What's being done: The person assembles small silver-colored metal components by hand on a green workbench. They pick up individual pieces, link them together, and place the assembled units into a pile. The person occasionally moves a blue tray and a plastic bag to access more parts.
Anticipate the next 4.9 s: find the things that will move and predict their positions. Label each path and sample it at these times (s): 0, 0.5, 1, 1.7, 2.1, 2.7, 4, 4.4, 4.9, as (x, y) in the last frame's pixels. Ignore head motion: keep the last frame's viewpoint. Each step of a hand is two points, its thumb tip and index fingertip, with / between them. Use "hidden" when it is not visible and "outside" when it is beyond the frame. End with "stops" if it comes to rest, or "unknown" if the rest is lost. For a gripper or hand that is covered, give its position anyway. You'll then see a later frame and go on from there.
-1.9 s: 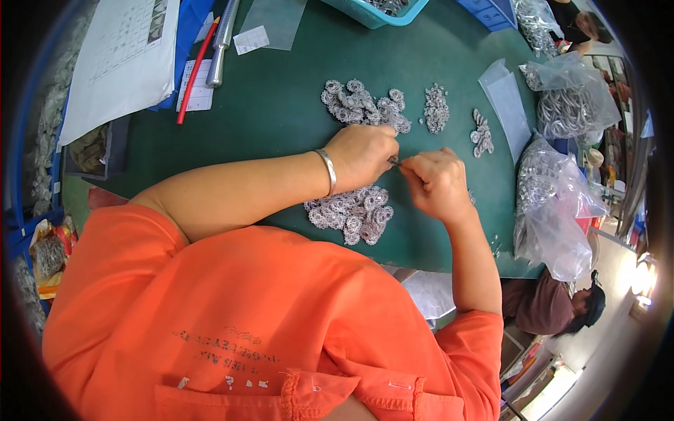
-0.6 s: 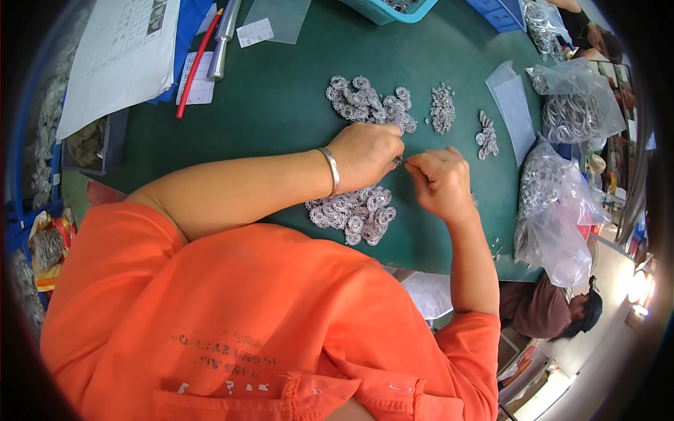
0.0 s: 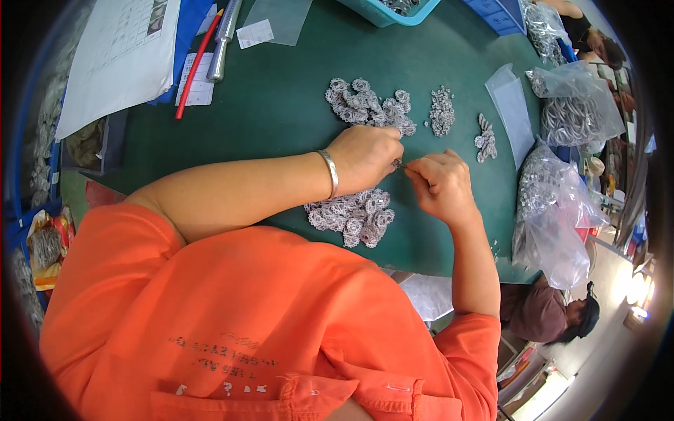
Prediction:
round silver filigree piece: (397, 163) (397, 163) (397, 163) (396, 163) (395, 163) (396, 164) (385, 160) stops
left hand: (390, 167)/(394, 160) (390, 168)/(393, 160) (389, 167)/(392, 160) (390, 168)/(393, 161) (389, 169)/(391, 160) (388, 168)/(391, 160) (379, 164)/(384, 155) stops
right hand: (412, 173)/(416, 173) (412, 171)/(416, 172) (413, 171)/(415, 172) (412, 173)/(416, 175) (410, 173)/(415, 174) (410, 173)/(415, 175) (395, 168)/(397, 168) (393, 163)/(394, 164) (391, 166)/(390, 163)

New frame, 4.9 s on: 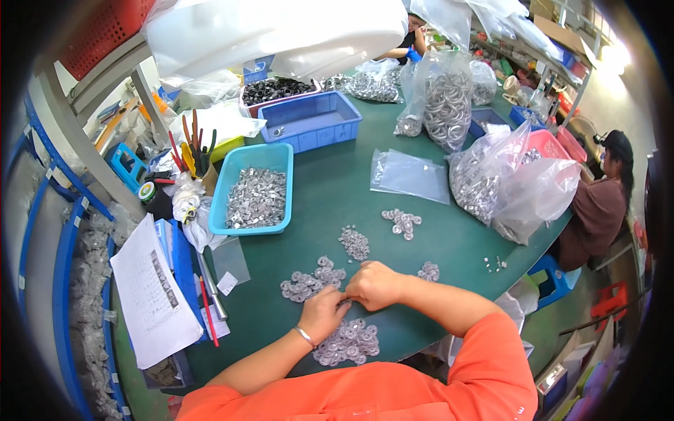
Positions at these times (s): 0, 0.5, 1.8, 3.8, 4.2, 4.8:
left hand: (349, 305)/(347, 297) (350, 306)/(349, 297) (352, 305)/(350, 298) (127, 392)/(128, 395) (133, 329)/(133, 321) (148, 304)/(149, 289)

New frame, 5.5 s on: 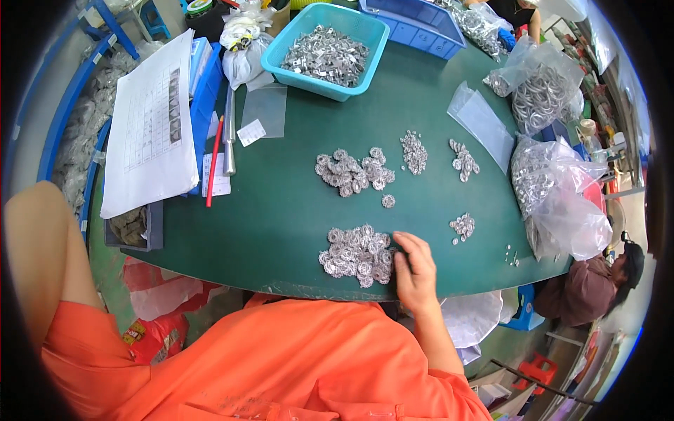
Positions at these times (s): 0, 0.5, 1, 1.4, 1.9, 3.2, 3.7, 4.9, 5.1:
round silver filigree piece: hidden hidden hidden (407, 202) (409, 206) (407, 211) hidden (408, 214) (411, 216)
right hand: (399, 254)/(397, 237) (390, 212)/(401, 191) (392, 181)/(396, 170) (411, 199)/(413, 196) (411, 216)/(416, 193) (410, 222)/(421, 199) unknown

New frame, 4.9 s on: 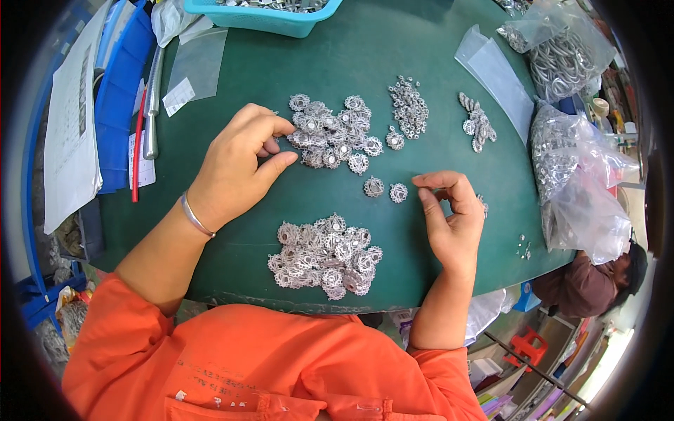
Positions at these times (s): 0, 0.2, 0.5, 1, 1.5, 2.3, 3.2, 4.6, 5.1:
round silver filigree piece: (374, 186) (374, 186) (374, 186) (374, 186) (374, 186) (374, 186) (374, 186) (387, 196) (381, 192)
round silver filigree piece: (398, 193) (403, 196) (371, 226) (371, 226) (371, 226) (371, 226) (371, 226) hidden hidden
round silver filigree piece: (395, 140) (395, 140) (395, 140) (398, 142) (397, 177) (397, 177) (399, 173) (367, 217) (367, 217)
right hand: (423, 191)/(425, 184) (400, 202)/(408, 192) (388, 216)/(389, 207) (401, 152)/(405, 142) (423, 187)/(429, 165) (436, 174)/(431, 160) (421, 177)/(422, 168) (397, 199)/(403, 184) (394, 193)/(398, 180)

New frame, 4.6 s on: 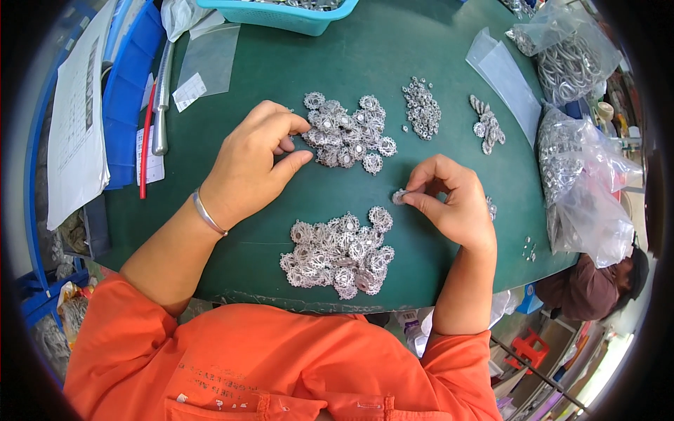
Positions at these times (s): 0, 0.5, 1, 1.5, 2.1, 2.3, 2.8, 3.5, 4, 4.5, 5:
round silver filigree piece: (400, 197) (394, 192) (378, 216) (378, 216) (378, 216) (378, 216) (378, 216) hidden hidden hidden hidden
round silver filigree piece: (373, 163) (373, 163) (373, 164) (391, 177) (394, 178) (390, 177) (390, 179) (378, 216) (378, 216) (378, 216) hidden
right hand: (408, 200)/(416, 185) (406, 194)/(411, 181) (392, 179)/(386, 169) (397, 185)/(404, 166) (404, 185)/(410, 175) (437, 171)/(431, 163) (396, 186)/(411, 167) (433, 142)/(434, 129) (434, 166)/(427, 149) (421, 182)/(421, 170) (409, 176)/(395, 159)

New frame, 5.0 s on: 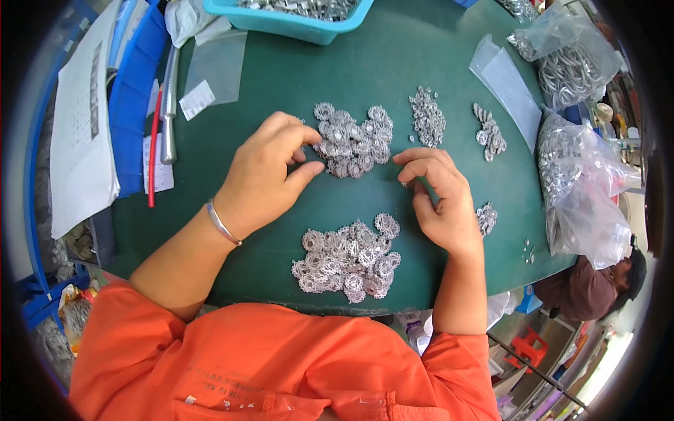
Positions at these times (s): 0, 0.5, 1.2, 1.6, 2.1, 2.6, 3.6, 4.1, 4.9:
round silver filigree piece: hidden (395, 182) (391, 188) (391, 188) (391, 188) (391, 188) (391, 188) (398, 187) (386, 221)
right hand: (415, 184)/(403, 168) (411, 184)/(407, 181) (432, 186)/(436, 170) (439, 183)/(441, 176) (440, 188)/(442, 181) (404, 198)/(414, 185) (417, 188)/(417, 177) (399, 195)/(407, 181) (393, 227)/(396, 210)

